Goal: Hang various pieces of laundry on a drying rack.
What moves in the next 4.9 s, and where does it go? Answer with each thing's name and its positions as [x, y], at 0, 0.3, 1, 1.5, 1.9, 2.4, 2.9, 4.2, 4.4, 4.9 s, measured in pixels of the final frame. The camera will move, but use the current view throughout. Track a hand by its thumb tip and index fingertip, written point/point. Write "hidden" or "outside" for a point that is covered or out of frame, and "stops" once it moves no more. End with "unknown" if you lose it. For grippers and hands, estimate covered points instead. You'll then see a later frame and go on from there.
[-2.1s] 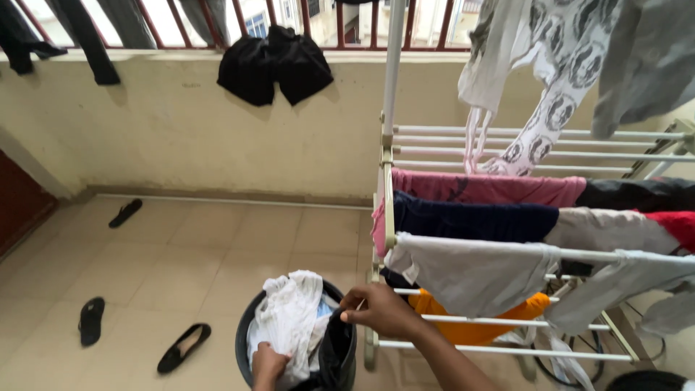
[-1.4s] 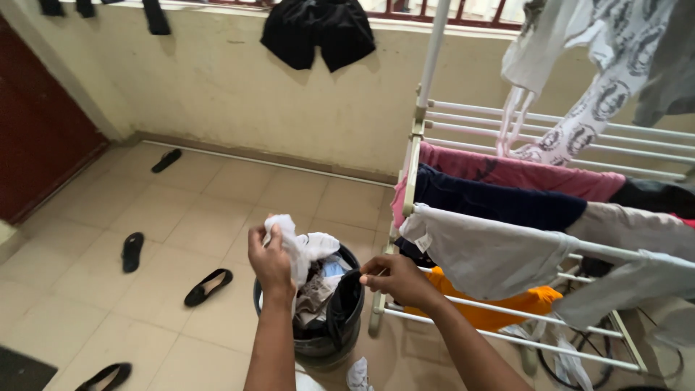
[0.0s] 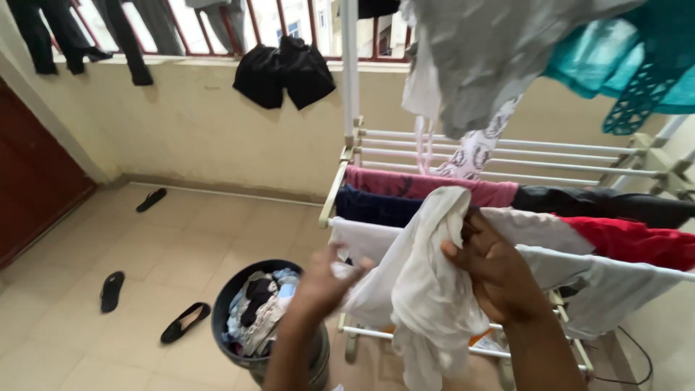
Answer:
white shirt: [426, 282] [477, 290] [523, 292] [533, 288] [513, 276] [509, 285] [501, 296] [560, 330] [553, 347] [546, 353]
left hand: [364, 260]/[340, 249] [470, 326]/[460, 277] [495, 304]/[476, 282] [528, 283]/[520, 260] [460, 245]/[474, 252] [557, 271]/[530, 235] [506, 290]/[509, 251] [351, 238]/[362, 264] [344, 243]/[352, 257] [309, 247]/[330, 257]
right hand: [451, 240]/[443, 211] [496, 239]/[488, 202] [532, 250]/[520, 228] [590, 220]/[555, 221] [578, 226]/[543, 222] [541, 257]/[525, 271] [520, 334]/[493, 297] outside [688, 306]/outside outside

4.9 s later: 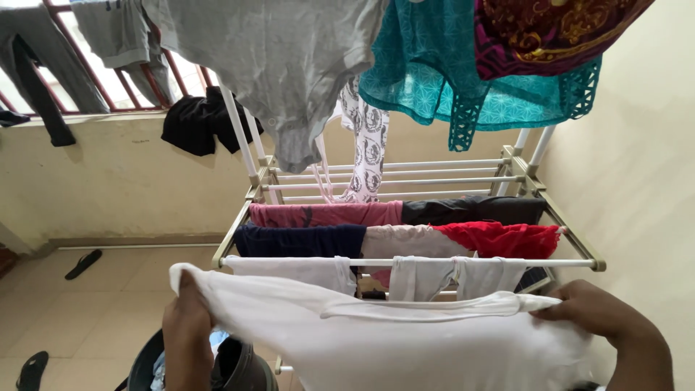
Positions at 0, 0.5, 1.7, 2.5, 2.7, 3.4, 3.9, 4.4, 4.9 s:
white shirt: [407, 342] [436, 322] [396, 241] [328, 194] [313, 192] [438, 177] [412, 173] [422, 166] [463, 162]
left hand: [182, 277]/[213, 285] [288, 354]/[269, 311] [354, 261]/[319, 201] [343, 217]/[345, 197] [337, 218]/[338, 201] [376, 165]/[372, 144] [399, 135]/[401, 133] [431, 131]/[430, 135] [466, 125]/[465, 129]
right hand: [537, 319]/[544, 314] [513, 234]/[493, 241] [448, 258]/[470, 175] [408, 247]/[416, 209] [416, 246]/[421, 216] [462, 216]/[461, 205] [464, 188]/[465, 187] [457, 194]/[456, 193] [478, 164]/[471, 164]

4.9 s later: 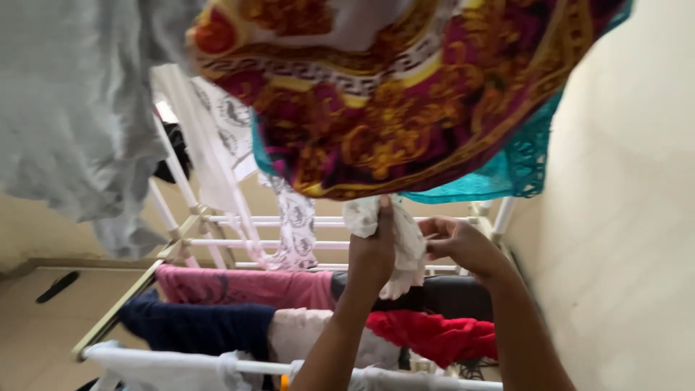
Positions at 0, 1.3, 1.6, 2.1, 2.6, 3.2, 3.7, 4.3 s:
white shirt: [396, 244] [414, 240] [401, 255] [403, 263] [398, 261] [395, 249] [382, 264] [411, 263]
left hand: [389, 207]/[394, 207] [362, 220]/[349, 200] [368, 240]/[359, 238] [355, 242]/[346, 239] [345, 251]/[311, 225] [299, 233]/[302, 238] [323, 249]/[315, 253] [318, 270]/[310, 252]
right hand: [420, 243]/[416, 239] [484, 207]/[485, 197] [432, 240]/[444, 228] [446, 253]/[451, 241] [473, 243]/[473, 246] [479, 211]/[486, 211] [434, 252]/[446, 247] [335, 275]/[335, 263]

